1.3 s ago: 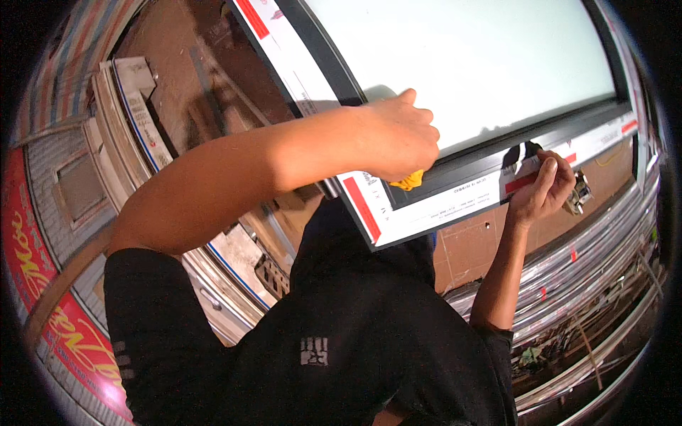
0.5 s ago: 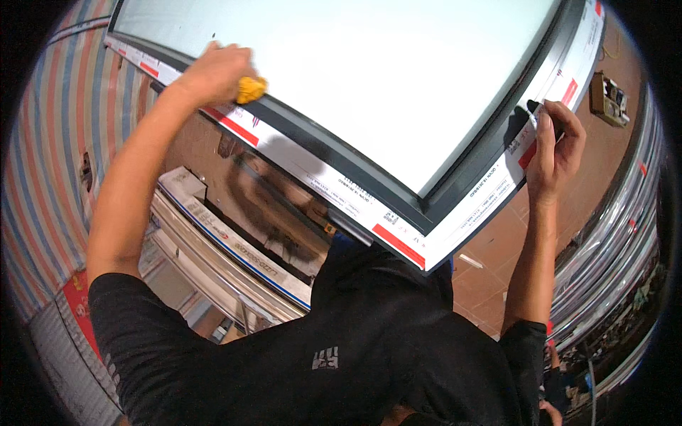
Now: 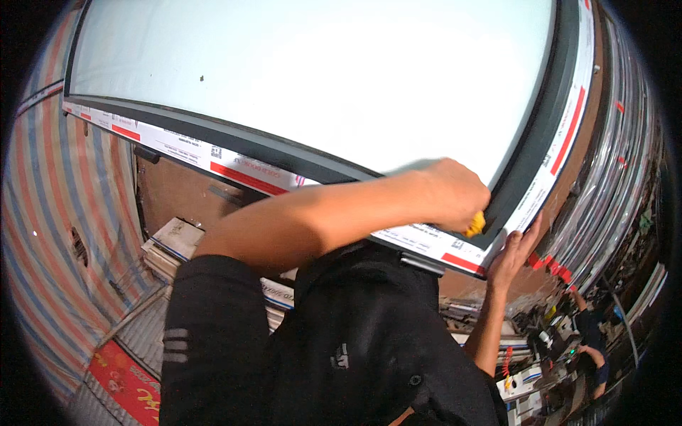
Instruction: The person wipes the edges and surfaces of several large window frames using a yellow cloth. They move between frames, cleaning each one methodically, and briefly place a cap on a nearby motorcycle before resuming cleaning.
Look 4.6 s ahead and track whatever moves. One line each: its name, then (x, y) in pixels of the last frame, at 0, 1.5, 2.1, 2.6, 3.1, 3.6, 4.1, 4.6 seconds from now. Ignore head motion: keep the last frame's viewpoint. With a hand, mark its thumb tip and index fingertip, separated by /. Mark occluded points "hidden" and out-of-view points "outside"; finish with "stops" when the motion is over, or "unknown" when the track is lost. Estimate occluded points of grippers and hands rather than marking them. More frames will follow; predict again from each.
yellow cloth: (475, 224) (393, 180) (357, 169) (288, 144) (411, 191) (481, 190) outside outside
left hand: (454, 217)/(452, 208) (365, 170)/(374, 168) (341, 164)/(360, 161) (273, 137)/(288, 137) (402, 182)/(413, 183) (472, 188)/(476, 181) outside outside
right hand: (519, 231)/(539, 213) (532, 231)/(542, 220) (521, 226)/(537, 217) (515, 225)/(525, 209) (506, 227)/(514, 206) (506, 228)/(506, 210) (498, 234)/(494, 213) (492, 229)/(483, 206)

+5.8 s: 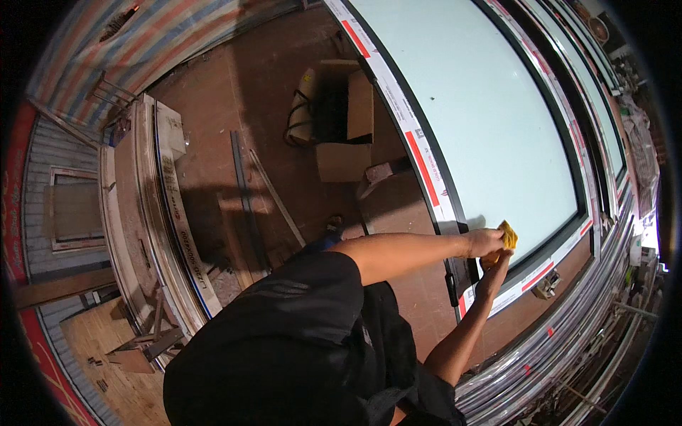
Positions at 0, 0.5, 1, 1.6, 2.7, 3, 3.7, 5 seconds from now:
yellow cloth: (506, 237) (485, 265) (433, 120) (473, 283) (399, 76) (359, 13) (464, 236) (354, 1)
left hand: (507, 249)/(503, 248) (384, 169)/(391, 164) (339, 22)/(338, 22) (356, 7)/outside (347, 6)/(343, 6) (345, 1)/(349, 4) outside (215, 63)/(212, 73)
right hand: (509, 252)/(500, 241) (485, 269)/(484, 265) (429, 124)/(431, 119) (480, 290)/(478, 284) (395, 76)/(400, 81) (353, 11)/(363, 25) (455, 232)/(462, 245) outside/(357, 13)

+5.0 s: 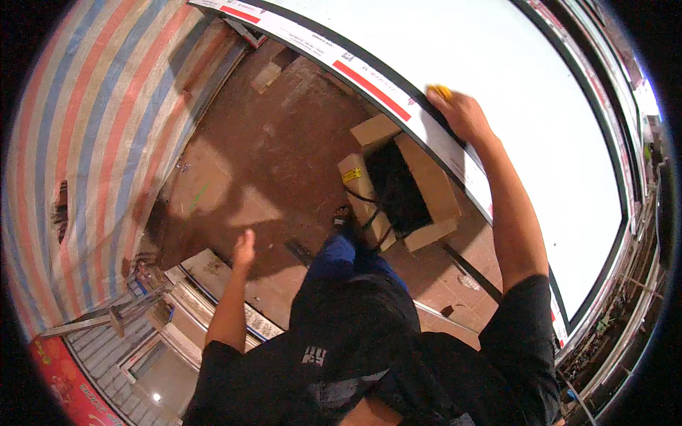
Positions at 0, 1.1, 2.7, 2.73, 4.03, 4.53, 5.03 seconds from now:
yellow cloth: (440, 93) (279, 2) (403, 93) (422, 110) (387, 84) (310, 26) outside
left hand: (250, 229)/(249, 234) (197, 9)/(198, 7) (208, 2)/(189, 4) (209, 1)/(190, 3) (205, 9)/(192, 12) (204, 3)/(201, 2) (153, 126)/(153, 132)
right hand: (430, 95)/(445, 109) (264, 4)/(288, 17) (382, 88)/(409, 114) (403, 107)/(427, 129) (389, 90)/(395, 85) (310, 28)/(318, 29) outside

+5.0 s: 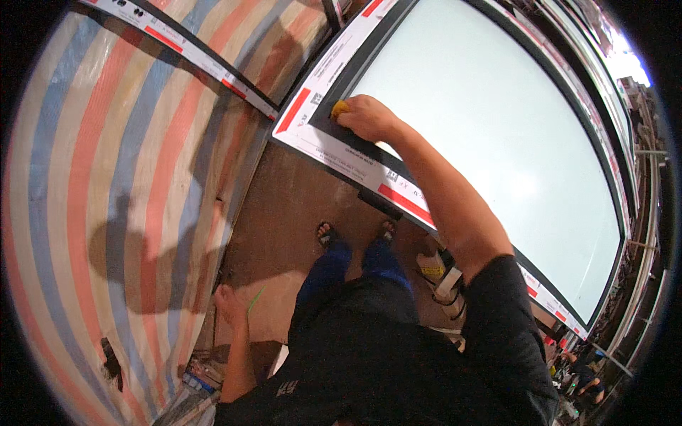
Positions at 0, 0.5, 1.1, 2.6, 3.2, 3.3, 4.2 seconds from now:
yellow cloth: (339, 110) (458, 190) (495, 224) (367, 119) (425, 16) (430, 6) outside
left hand: (227, 283)/(222, 283) (242, 257)/(241, 254) (248, 237)/(247, 239) (222, 92)/(224, 97) (251, 42)/(248, 50) (253, 33)/(247, 41) outside/(327, 1)
right hand: (345, 121)/(352, 123) (462, 199)/(460, 197) (501, 236)/(498, 229) (356, 119)/(365, 125) (420, 19)/(422, 25) (426, 10)/(427, 15) outside

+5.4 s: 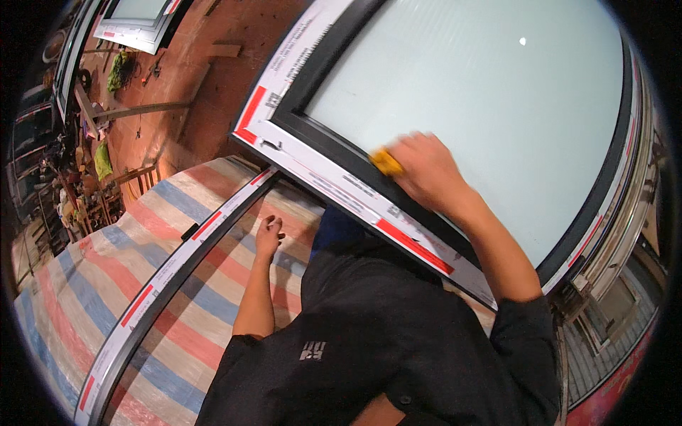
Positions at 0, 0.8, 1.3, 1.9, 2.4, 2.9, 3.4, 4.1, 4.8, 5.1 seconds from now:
yellow cloth: (386, 162) (515, 277) (458, 220) (361, 143) (522, 261) (532, 276) (371, 159) (505, 280) (518, 295) (447, 234)
left hand: (280, 219)/(275, 216) (299, 202)/(296, 193) (287, 221)/(283, 219) (204, 182)/(207, 180) (473, 244)/(471, 240) (517, 294)/(538, 260) (357, 168)/(384, 150) (498, 272)/(510, 271) (509, 284)/(509, 281) (439, 219)/(442, 217)
right hand: (399, 174)/(395, 159) (523, 280)/(517, 275) (461, 231)/(462, 219) (382, 163)/(378, 156) (522, 273)/(523, 264) (550, 307)/(534, 263) (536, 318)/(535, 312) (535, 310)/(533, 303) (529, 313)/(531, 306) (533, 308)/(534, 305)

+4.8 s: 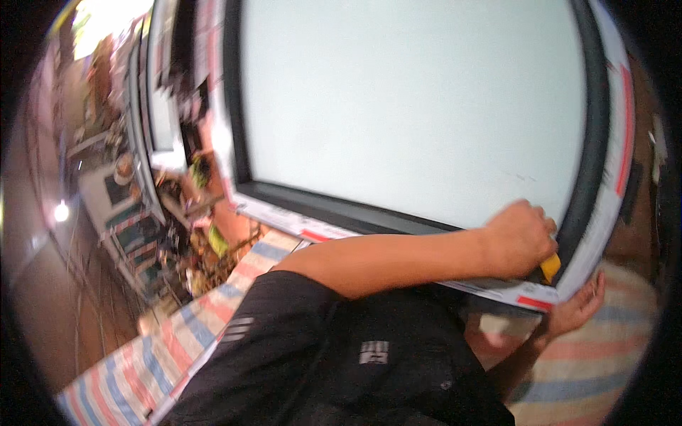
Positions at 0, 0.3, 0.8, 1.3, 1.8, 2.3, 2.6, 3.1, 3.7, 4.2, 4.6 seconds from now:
yellow cloth: (550, 266) (390, 217) (239, 171) (258, 144) (257, 115) (258, 88) (262, 152) outside (260, 53) (267, 161) (269, 169)
left hand: (529, 253)/(529, 248) (374, 205)/(380, 201) (264, 179)/(263, 177) (250, 152)/(246, 152) outside (255, 99)/(247, 99) (254, 161)/(250, 164) outside (252, 62)/(247, 63) (255, 164)/(252, 160) (259, 175)/(257, 171)
right hand: (594, 287)/(603, 272) (606, 276)/(613, 269) (613, 276)/(618, 272) (609, 273)/(612, 269) (605, 289)/(612, 284) (606, 277)/(610, 276) (601, 269)/(606, 263) (604, 284)/(611, 280) (607, 282)/(614, 279) (598, 255)/(607, 248) (591, 253)/(601, 247)

